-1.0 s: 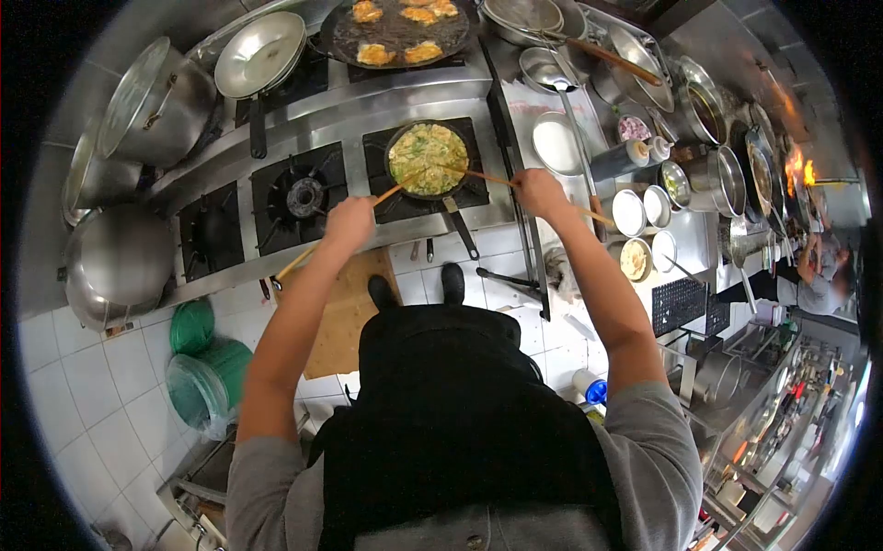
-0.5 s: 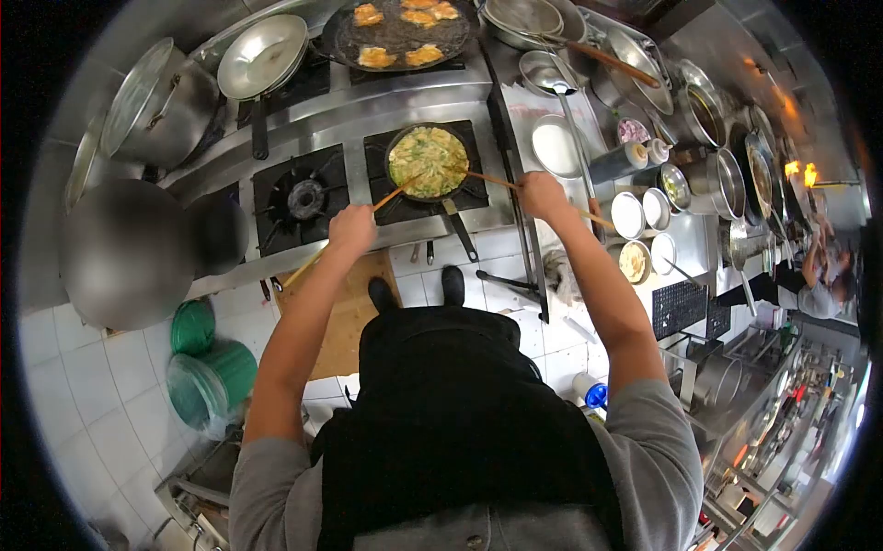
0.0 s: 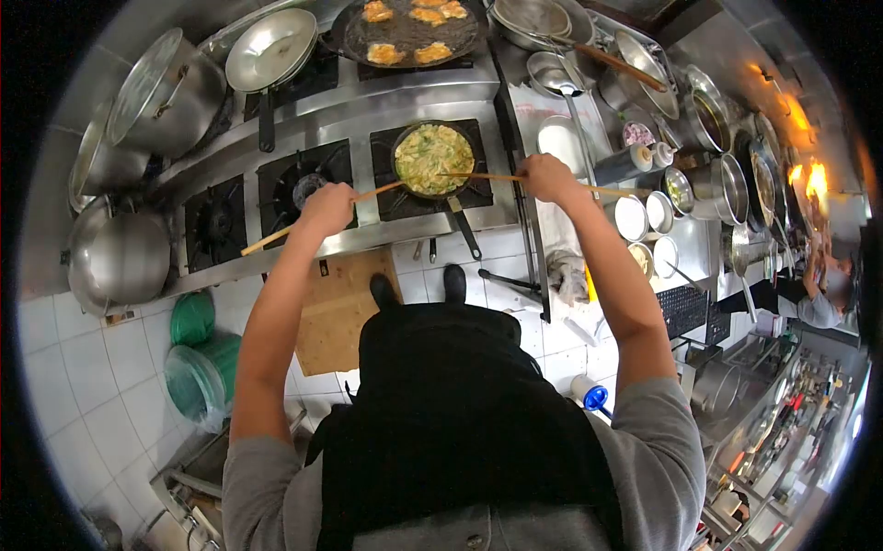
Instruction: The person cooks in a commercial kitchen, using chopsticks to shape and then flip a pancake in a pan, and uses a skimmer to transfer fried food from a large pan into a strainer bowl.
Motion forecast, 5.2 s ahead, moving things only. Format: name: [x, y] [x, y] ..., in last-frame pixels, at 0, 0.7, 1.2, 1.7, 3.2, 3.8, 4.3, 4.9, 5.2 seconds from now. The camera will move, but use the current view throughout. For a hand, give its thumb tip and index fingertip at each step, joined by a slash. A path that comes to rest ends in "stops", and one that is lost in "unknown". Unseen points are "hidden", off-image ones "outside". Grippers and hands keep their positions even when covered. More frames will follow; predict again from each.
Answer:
long wooden chopstick: [324, 212] [378, 184] [520, 196] [561, 234] [568, 231] stops
long wooden chopstick: [541, 180] [568, 240] [573, 232] stops
steel ladle with wooden grip: [579, 138] [579, 138] [579, 138] [579, 138] [579, 145] [462, 61] [484, 64] [482, 212] [492, 211]
left hand: [345, 200]/[356, 194] [378, 194]/[384, 182] [542, 209]/[539, 208] [479, 273]/[477, 275] [377, 347]/[374, 349] [369, 376]/[371, 380] [355, 357]/[356, 358] [338, 347]/[339, 350] [322, 345]/[322, 348]
right hand: [527, 175]/[523, 175] [578, 252]/[578, 245] [554, 256]/[556, 241] [581, 280]/[582, 269] [595, 203]/[600, 178] [454, 67]/[461, 72] [484, 59]/[480, 66] [485, 215]/[489, 225] [500, 231]/[512, 206]

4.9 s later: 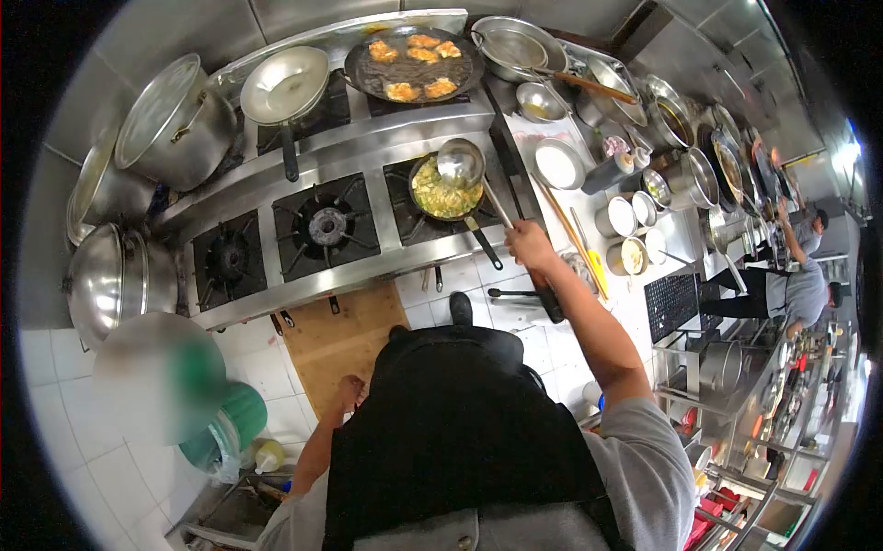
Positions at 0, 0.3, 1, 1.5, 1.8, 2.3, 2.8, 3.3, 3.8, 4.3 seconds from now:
steel ladle with wooden grip: [506, 222] [530, 210] [553, 198] [571, 143] stops
metal mesh skimmer: [523, 55] [523, 55] [523, 55] [523, 55] [523, 55] [485, 5] [459, 38] [454, 74] [425, 71] [416, 70]
left hand: [364, 377]/[364, 381] [353, 373]/[352, 377] [359, 361]/[355, 364] [390, 374]/[386, 376] [400, 372]/[396, 374] [412, 390]/[406, 390] [425, 398]/[417, 397] [409, 393]/[401, 393] [405, 392]/[400, 393] [408, 386]/[405, 385]
right hand: [508, 225]/[511, 233] [538, 226]/[543, 206] [555, 213]/[564, 191] [578, 169]/[581, 156] [567, 91]/[555, 95] [569, 62]/[570, 60] [550, 60]/[550, 59] [524, 100]/[526, 104] [475, 100]/[476, 108] [473, 105]/[475, 111]

